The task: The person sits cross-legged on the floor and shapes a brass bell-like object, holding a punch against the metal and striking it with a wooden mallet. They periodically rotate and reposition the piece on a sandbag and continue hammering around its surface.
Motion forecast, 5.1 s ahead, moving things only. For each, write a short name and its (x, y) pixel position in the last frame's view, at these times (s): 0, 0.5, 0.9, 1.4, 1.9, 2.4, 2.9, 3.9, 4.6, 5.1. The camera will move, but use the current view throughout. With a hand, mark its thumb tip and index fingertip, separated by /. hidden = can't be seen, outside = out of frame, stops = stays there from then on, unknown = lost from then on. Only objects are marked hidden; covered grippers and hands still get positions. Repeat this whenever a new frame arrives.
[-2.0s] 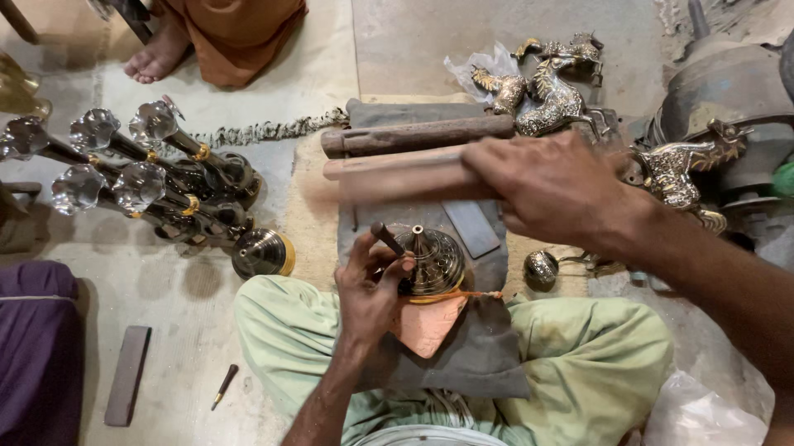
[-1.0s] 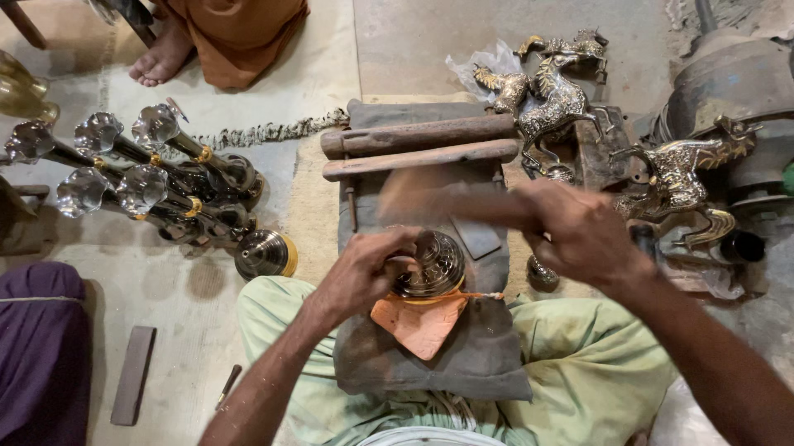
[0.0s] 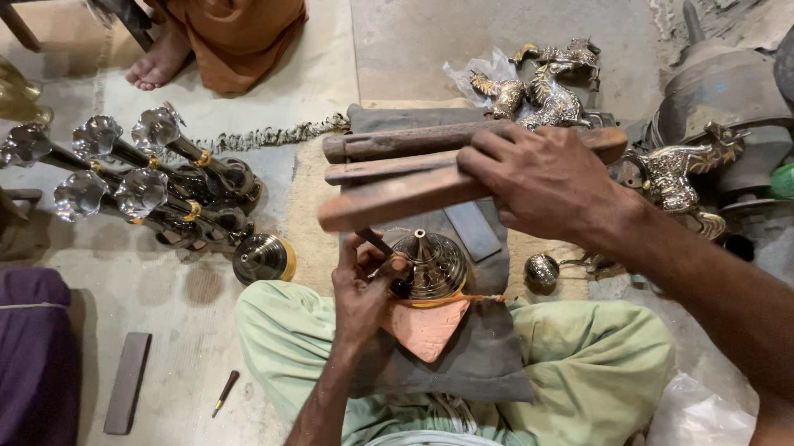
wooden mallet stick: (471, 181) (485, 172) (482, 194) (519, 209) (470, 173) (486, 172) (459, 145) (502, 197) (497, 158) (512, 185)
dark metal punch: (377, 243) (386, 241) (412, 245) (422, 254) (396, 237) (383, 236) (387, 234) (401, 241) (386, 229) (396, 238)
left hand: (402, 261)/(381, 235) (399, 263)/(384, 231) (395, 259)/(416, 230) (403, 272)/(420, 248) (394, 260)/(403, 234) (400, 261)/(389, 245) (397, 257)/(394, 229) (395, 256)/(407, 237) (394, 252)/(394, 226) (396, 249)/(407, 231)
right hand: (496, 195)/(468, 157) (509, 186)/(482, 164) (525, 212)/(510, 171) (526, 217)/(534, 184) (518, 193)/(504, 173) (524, 176)/(490, 160) (510, 171)/(494, 134) (541, 210)/(530, 178) (518, 172)/(493, 129) (542, 196)/(520, 156)

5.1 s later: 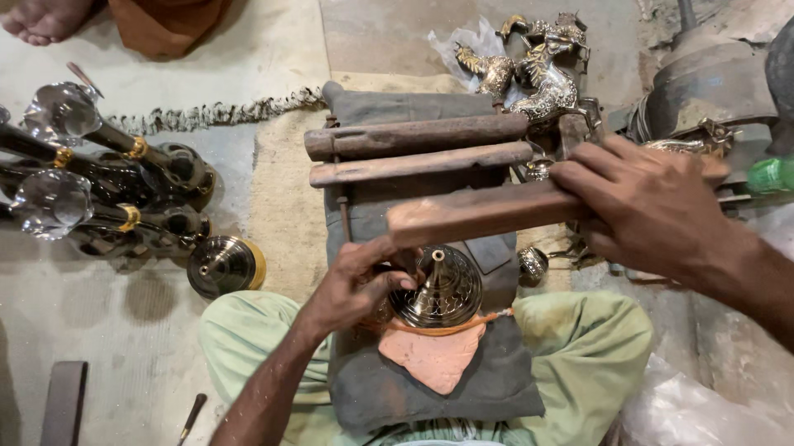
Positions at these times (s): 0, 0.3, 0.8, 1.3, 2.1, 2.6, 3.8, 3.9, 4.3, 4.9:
wooden mallet stick: (546, 202) (556, 212) (583, 250) (592, 274) (584, 244) (572, 210) (587, 242) (582, 255) (576, 250) (586, 267)
dark metal punch: (408, 263) (414, 274) (345, 252) (488, 284) (478, 293) (469, 281) (463, 287) (465, 285) (455, 286) (453, 290)
left hand: (408, 275)/(422, 254) (404, 284)/(420, 260) (371, 278)/(353, 240) (472, 304)/(491, 264) (481, 308)/(493, 261) (457, 304)/(478, 264) (460, 316)/(477, 274) (457, 314)/(475, 272) (452, 318)/(471, 276) (449, 320)/(469, 282)
right hand: (580, 216)/(559, 171) (584, 211)/(570, 175) (571, 300)/(596, 252) (595, 325)/(601, 285) (616, 284)/(610, 230) (589, 264)/(585, 213) (618, 291)/(599, 228) (620, 293)/(596, 227) (611, 297)/(590, 227) (610, 313)/(596, 243)

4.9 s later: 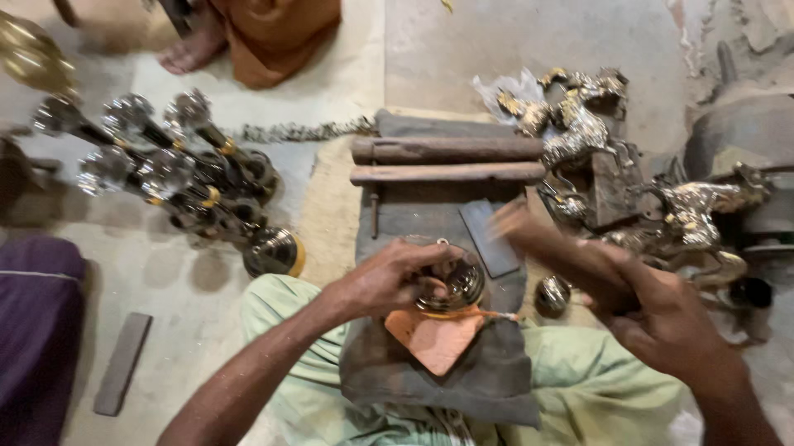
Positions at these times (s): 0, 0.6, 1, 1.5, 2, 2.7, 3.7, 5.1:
wooden mallet stick: (577, 266) (587, 259) (577, 264) (590, 264) (564, 272) (561, 270) (589, 258) (604, 243)
dark metal punch: (449, 266) (447, 264) (448, 269) (442, 268) (437, 268) (431, 267) (421, 261) (414, 253)
left hand: (444, 293)/(463, 260) (429, 286)/(463, 255) (429, 288)/(460, 260) (421, 287)/(452, 259) (420, 288)/(452, 255) (410, 283)/(441, 256) (403, 276)/(433, 248) (395, 268)/(428, 245)
right hand: (599, 313)/(585, 243) (573, 306)/(572, 247) (572, 308)/(577, 253) (576, 297)/(586, 253) (575, 287)/(581, 243) stops

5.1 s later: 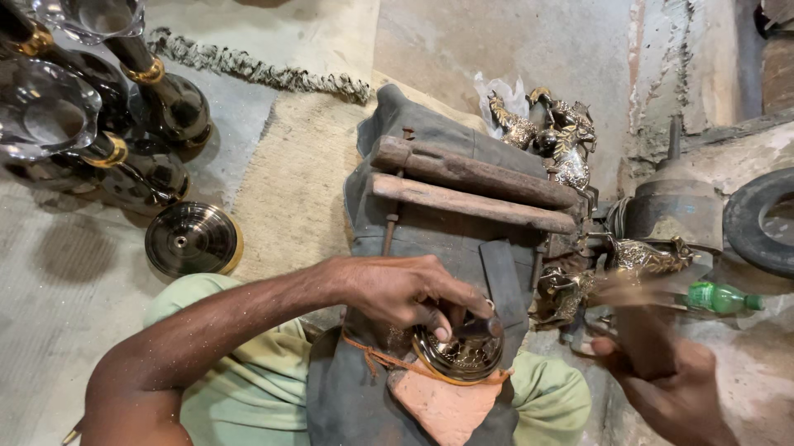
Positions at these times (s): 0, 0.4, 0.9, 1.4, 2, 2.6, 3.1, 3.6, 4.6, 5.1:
wooden mallet stick: (643, 332) (585, 338) (533, 343) (551, 391) (560, 344) (557, 341) (563, 322) (606, 300) (609, 329) (630, 344)
dark metal punch: (476, 330) (480, 322) (516, 310) (504, 304) (537, 310) (492, 385) (559, 347) (565, 349) (562, 350) (560, 356)
engraved conical brass piece: (460, 347) (460, 347) (458, 327) (451, 322) (469, 333) (478, 338) stops
left hand: (449, 345)/(494, 322) (444, 335)/(485, 314) (497, 331)/(508, 301) (498, 320)/(508, 302) (525, 333)/(537, 304) (504, 399)/(510, 368) (544, 370)/(564, 332) (543, 367)/(579, 337) (544, 371)/(573, 336) (528, 373)/(577, 343)
right hand: (605, 363)/(611, 331) (594, 364)/(620, 340) (511, 388)/(505, 366) outside/(521, 419) (533, 397)/(532, 378) (536, 380)/(524, 362) (557, 369)/(563, 328) (613, 351)/(614, 298) (625, 360)/(637, 319) (632, 370)/(650, 342)

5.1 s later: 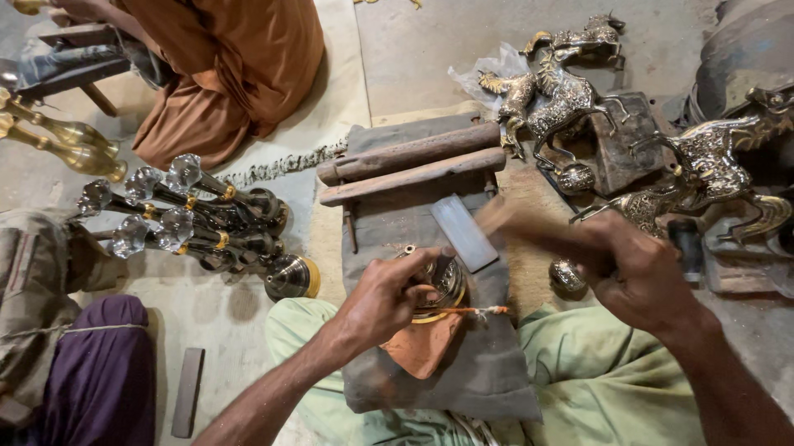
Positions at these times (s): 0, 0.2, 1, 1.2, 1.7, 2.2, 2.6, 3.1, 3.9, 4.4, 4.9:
wooden mallet stick: (564, 240) (560, 243) (572, 247) (572, 246) (544, 277) (539, 291) (548, 289) (579, 268) (553, 270) (608, 253) (552, 289)
dark metal punch: (440, 266) (441, 268) (435, 272) (433, 273) (428, 278) (417, 283) (413, 280) (411, 281) (408, 282) (403, 280) (395, 281)
left hand: (417, 287)/(447, 250) (424, 291)/(445, 253) (421, 298)/(440, 261) (415, 297)/(436, 259) (407, 296)/(431, 264) (401, 298)/(426, 267) (401, 310)/(421, 271) (391, 303)/(413, 266) (387, 302)/(412, 270) (378, 293)/(406, 269) (373, 292)/(400, 267)
right hand: (586, 267)/(579, 230) (576, 270)/(571, 235) (577, 283)/(581, 242) (572, 285)/(579, 232) (564, 309)/(549, 252) (578, 323)/(554, 262) (573, 329)/(557, 269) (558, 313)/(572, 251) (548, 303)/(548, 255) (574, 307)/(578, 272) (577, 315)/(564, 266)

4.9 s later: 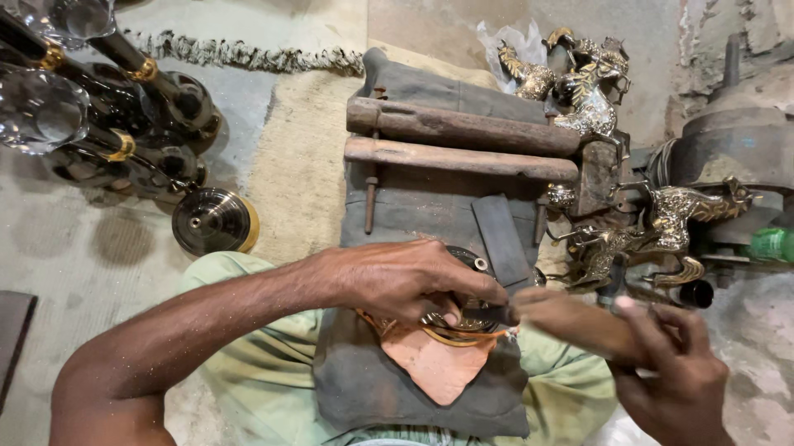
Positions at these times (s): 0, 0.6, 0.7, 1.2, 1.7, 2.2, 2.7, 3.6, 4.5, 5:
wooden mallet stick: (598, 332) (607, 327) (646, 314) (632, 319) (633, 327) (693, 306) (613, 322) (717, 305) (628, 296) (617, 294)
dark metal punch: (490, 316) (480, 306) (481, 305) (476, 300) (468, 295) (464, 288) (466, 288) (457, 275) (453, 261) (448, 254)
left hand: (445, 319)/(506, 303) (437, 307)/(502, 303) (442, 310)/(501, 297) (434, 307)/(490, 296) (434, 298)/(490, 291) (425, 295)/(484, 286) (427, 299)/(479, 284) (425, 292)/(477, 272) (421, 280)/(472, 257) (418, 274)/(470, 250)
right hand: (614, 361)/(629, 318) (605, 353)/(631, 315) (607, 344)/(631, 324) (606, 346)/(630, 306) (624, 356)/(635, 319) (618, 335)/(640, 325) (638, 342)/(638, 291) (644, 336)/(644, 283) (634, 329)/(642, 268) (645, 330)/(643, 260)

